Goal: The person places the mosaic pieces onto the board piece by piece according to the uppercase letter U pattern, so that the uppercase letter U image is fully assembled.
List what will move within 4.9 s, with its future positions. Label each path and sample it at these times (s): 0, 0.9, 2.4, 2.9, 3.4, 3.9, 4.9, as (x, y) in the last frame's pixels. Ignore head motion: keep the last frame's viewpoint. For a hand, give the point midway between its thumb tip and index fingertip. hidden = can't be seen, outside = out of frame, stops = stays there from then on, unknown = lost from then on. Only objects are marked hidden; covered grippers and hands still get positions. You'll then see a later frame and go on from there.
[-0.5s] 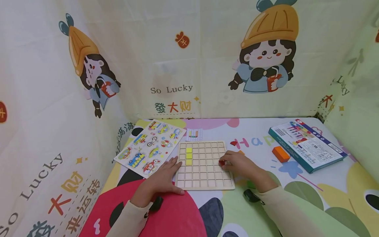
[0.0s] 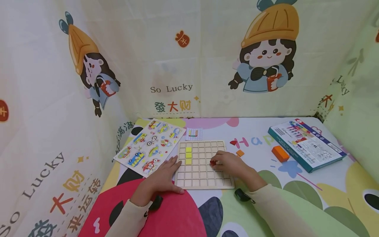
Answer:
red quarter-circle mosaic piece: (213, 163) (198, 166) (189, 167) stops
right hand: (212, 168) (196, 170) (187, 170) (186, 170) (187, 169) (189, 170) (205, 171)

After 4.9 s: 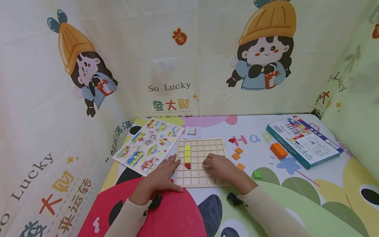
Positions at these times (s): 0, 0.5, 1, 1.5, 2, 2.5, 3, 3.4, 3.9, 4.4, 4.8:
green square mosaic piece: hidden hidden hidden hidden hidden (249, 180) (249, 180) (246, 178) (246, 177) (236, 172) (228, 171)
right hand: (204, 169) (216, 171) (228, 172) (234, 173) (241, 177) (246, 184) (247, 184) (245, 183) (245, 182) (236, 176) (228, 175)

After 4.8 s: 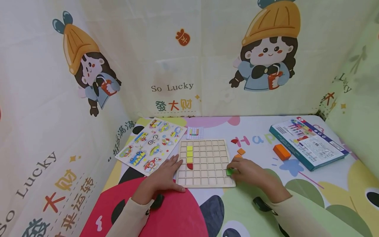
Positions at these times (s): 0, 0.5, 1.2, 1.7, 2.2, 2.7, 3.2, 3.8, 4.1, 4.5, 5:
green square mosaic piece: (230, 172) (221, 170) (210, 167) (204, 166) (199, 165) stops
right hand: (230, 175) (220, 173) (208, 171) (203, 168) (197, 168) (196, 168) (196, 169) (196, 169) (199, 168) (207, 167) (219, 168)

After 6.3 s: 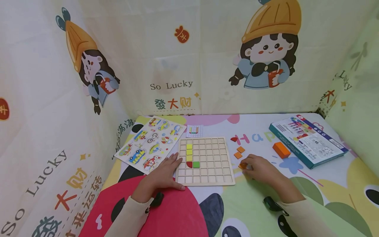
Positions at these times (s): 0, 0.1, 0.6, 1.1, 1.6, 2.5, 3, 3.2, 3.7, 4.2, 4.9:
green square mosaic piece: (260, 173) (260, 173) (260, 173) (260, 173) (260, 173) (252, 169) (240, 169) (236, 168) (230, 165) (221, 163) (211, 163)
right hand: (243, 171) (244, 171) (251, 177) (257, 178) (259, 178) (252, 174) (240, 173) (236, 173) (230, 170) (220, 167) (209, 166)

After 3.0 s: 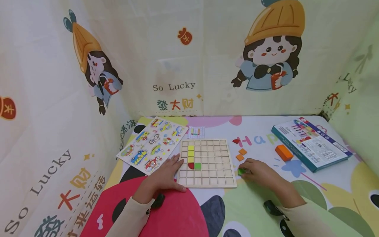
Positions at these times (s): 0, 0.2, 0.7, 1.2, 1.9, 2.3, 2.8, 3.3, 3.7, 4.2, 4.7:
green square mosaic piece: (242, 171) (238, 170) (232, 167) (222, 165) (212, 164) (208, 165) (206, 165) stops
right hand: (241, 175) (238, 175) (231, 172) (221, 169) (211, 168) (206, 168) (204, 168) (204, 168) (203, 168) (207, 164) (227, 153)

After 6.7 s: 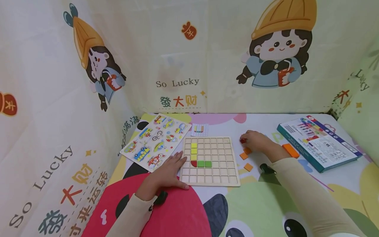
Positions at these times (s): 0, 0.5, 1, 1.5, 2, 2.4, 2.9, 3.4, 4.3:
red quarter-circle mosaic piece: (243, 140) (243, 141) (243, 144) (242, 143) (238, 147) (231, 152) (223, 156) (218, 160) (214, 162)
right hand: (243, 144) (242, 145) (243, 149) (241, 148) (236, 152) (229, 157) (221, 161) (215, 164) (212, 167)

